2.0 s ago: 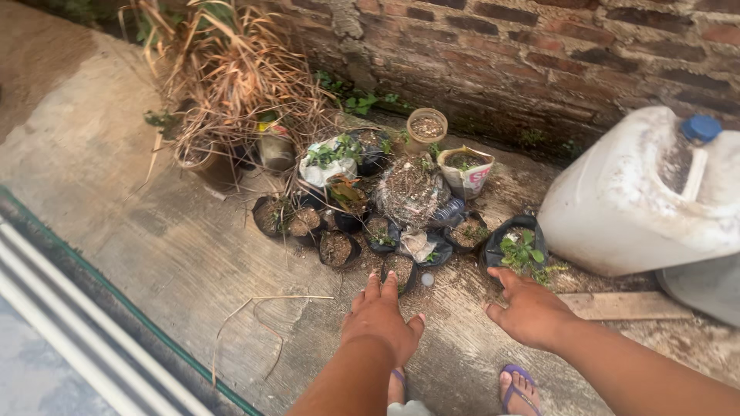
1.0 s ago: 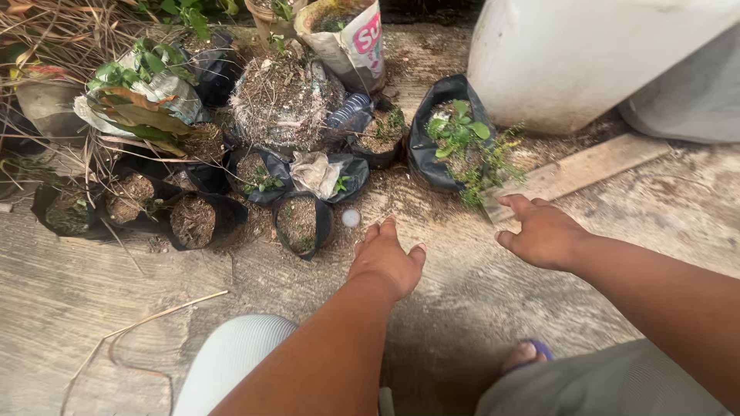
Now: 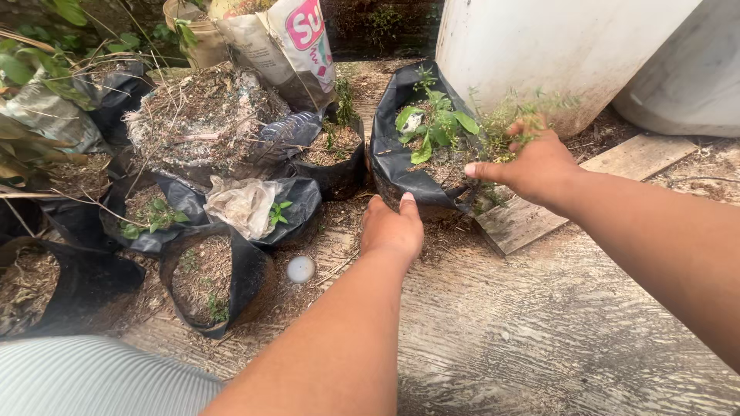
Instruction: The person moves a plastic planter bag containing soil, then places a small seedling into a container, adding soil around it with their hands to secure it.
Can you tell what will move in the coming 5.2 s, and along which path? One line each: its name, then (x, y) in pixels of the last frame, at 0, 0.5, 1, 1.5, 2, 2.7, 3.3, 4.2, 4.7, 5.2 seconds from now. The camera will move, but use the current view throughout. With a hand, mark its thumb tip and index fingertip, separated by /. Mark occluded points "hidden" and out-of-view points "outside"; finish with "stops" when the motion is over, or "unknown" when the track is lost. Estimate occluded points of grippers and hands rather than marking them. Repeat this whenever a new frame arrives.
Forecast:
black plastic planter bag with soil: (423, 141) (423, 141) (423, 141) (423, 141) (423, 141) (433, 141) (437, 138) (442, 165) (456, 164) (471, 160)
bunch of green leafy weeds: (462, 127) (442, 130) (465, 110) (440, 109) (471, 100) (517, 198) stops
left hand: (407, 197)/(371, 199) (426, 227)/(394, 177) (433, 235)/(417, 175) (427, 244)/(413, 176) (428, 251)/(416, 178) (460, 187)/(403, 169) (402, 178)/(394, 171) (371, 139)/(359, 136) (467, 130)/(385, 114) (424, 105)/(376, 104)
right hand: (471, 174)/(518, 135) (445, 179)/(464, 165) (475, 129)/(475, 141) (425, 151)/(428, 145) (471, 124)/(461, 107) (462, 149)/(503, 140) (495, 146)/(493, 164) (492, 118)/(494, 134) (488, 123)/(486, 133) (517, 120)/(494, 134)

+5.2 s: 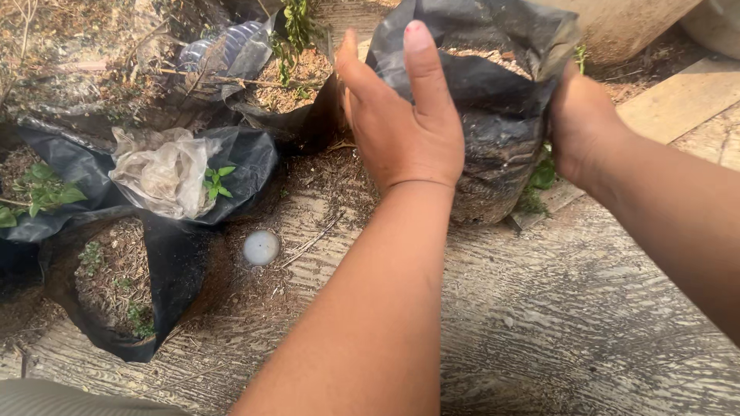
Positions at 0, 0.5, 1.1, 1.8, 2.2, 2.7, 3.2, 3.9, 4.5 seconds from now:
black plastic planter bag with soil: (483, 110) (493, 88) (490, 98) (451, 120) (444, 130) (454, 138) (447, 130) (449, 121) (452, 126)
left hand: (422, 36)/(343, 30) (439, 25)/(364, 2) (414, 57)/(356, 42) (389, 64)/(376, 112) (357, 95)/(361, 93) (346, 99)/(351, 95) (368, 127)/(365, 112) (381, 135)/(343, 114) (384, 137)/(347, 125)
right hand: (558, 53)/(520, 73) (560, 37)/(516, 50) (544, 69)/(520, 79) (562, 10)/(495, 59) (513, 81)/(493, 67) (548, 56)/(520, 55) (510, 163)/(465, 87) (513, 61)/(524, 52) (448, 134)/(463, 87)

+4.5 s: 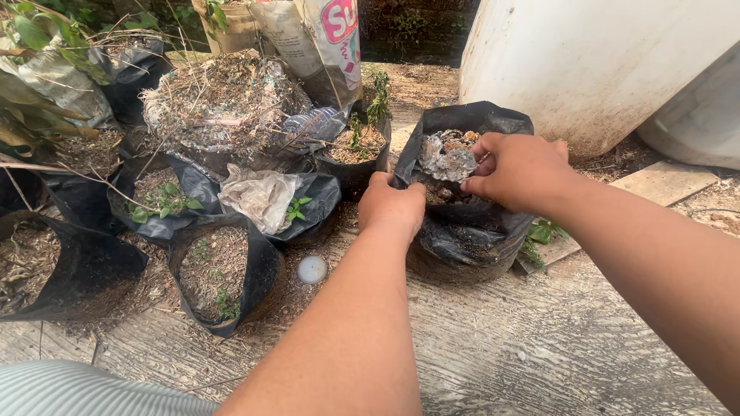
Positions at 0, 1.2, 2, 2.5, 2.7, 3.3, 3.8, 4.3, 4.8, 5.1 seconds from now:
clump of gray crusty debris: (447, 157) (456, 162) (438, 160) (447, 160) (444, 165) (476, 128) (473, 172) (467, 179) (389, 144) (335, 250)
left hand: (418, 190)/(388, 181) (412, 187)/(388, 179) (414, 192)/(409, 174) (421, 196)/(406, 171) (419, 195)/(408, 169) (417, 195)/(402, 169) (423, 195)/(400, 166) (426, 200)/(396, 173) (441, 196)/(386, 179) (429, 190)/(382, 187)
right hand: (466, 191)/(476, 160) (490, 156)/(476, 141) (452, 195)/(437, 174) (445, 182)/(443, 130) (443, 186)/(440, 148) (466, 149)/(462, 130) (464, 193)/(455, 152) (469, 199)/(457, 174) (376, 145)/(373, 118) (444, 126)/(462, 80)

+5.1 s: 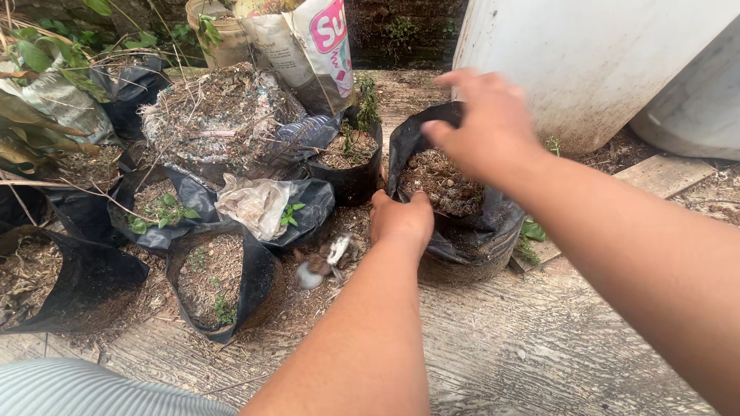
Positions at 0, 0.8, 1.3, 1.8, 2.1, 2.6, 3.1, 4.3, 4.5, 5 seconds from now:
black plastic planter bag with soil: (451, 194) (454, 196) (453, 202) (450, 203) (453, 204) (474, 200) stops
left hand: (421, 197)/(375, 194) (399, 219)/(366, 198) (381, 200)/(373, 180) (377, 152)/(379, 182) (367, 172)/(376, 203) (447, 197)/(401, 197) (452, 203)/(406, 190) (458, 192)/(385, 147) (447, 189)/(385, 158) (421, 201)/(401, 201)
right hand: (431, 133)/(448, 87) (524, 166)/(521, 162) (511, 186)/(518, 200) (472, 185)/(477, 184) (466, 149)/(471, 176) (488, 136)/(482, 144) (466, 197)/(478, 157) (516, 175)/(515, 137) (525, 158)/(537, 151) (524, 161)/(550, 169)

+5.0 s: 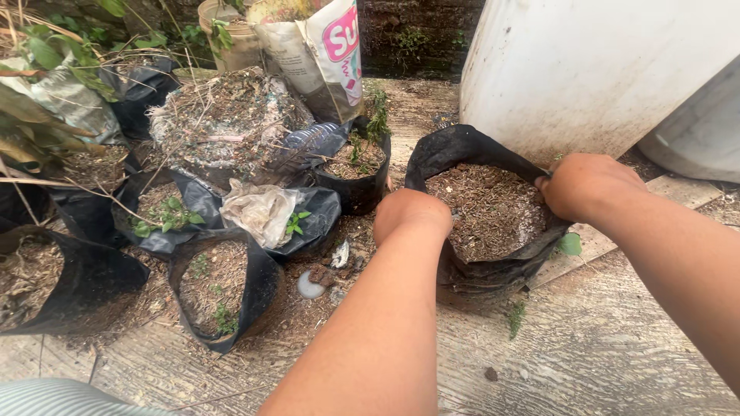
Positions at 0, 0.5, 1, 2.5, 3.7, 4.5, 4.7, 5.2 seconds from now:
left hand: (430, 219)/(409, 216) (421, 237)/(407, 230) (405, 278)/(393, 275) unknown
right hand: (539, 181)/(565, 189) (557, 192)/(577, 201) (581, 232)/(583, 230) unknown

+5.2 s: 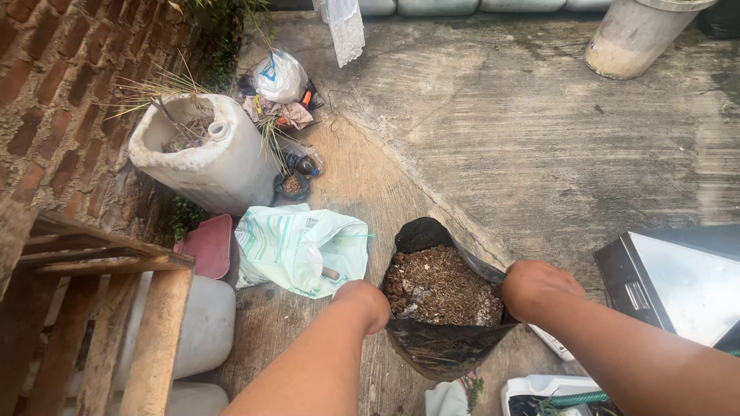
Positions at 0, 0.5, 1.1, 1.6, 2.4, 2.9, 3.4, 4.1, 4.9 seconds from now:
black plastic planter bag with soil: (444, 295) (425, 198) (410, 144) (388, 142) (371, 175) (369, 176) (372, 142) (372, 142) hidden
left hand: (360, 324)/(364, 324) (363, 231)/(365, 235) (371, 185)/(370, 191) (364, 180)/(362, 185) (355, 209)/(353, 212) (360, 209)/(350, 211) (355, 142)/(346, 159) (368, 108)/(360, 133) (476, 152)/(460, 198)
right hand: (531, 296)/(531, 290) (492, 186)/(493, 187) (450, 119)/(448, 124) (420, 128)/(425, 129) (389, 161)/(402, 164) (388, 157)/(395, 160) (379, 120)/(386, 124) (375, 66)/(374, 70) (420, 81)/(405, 93)

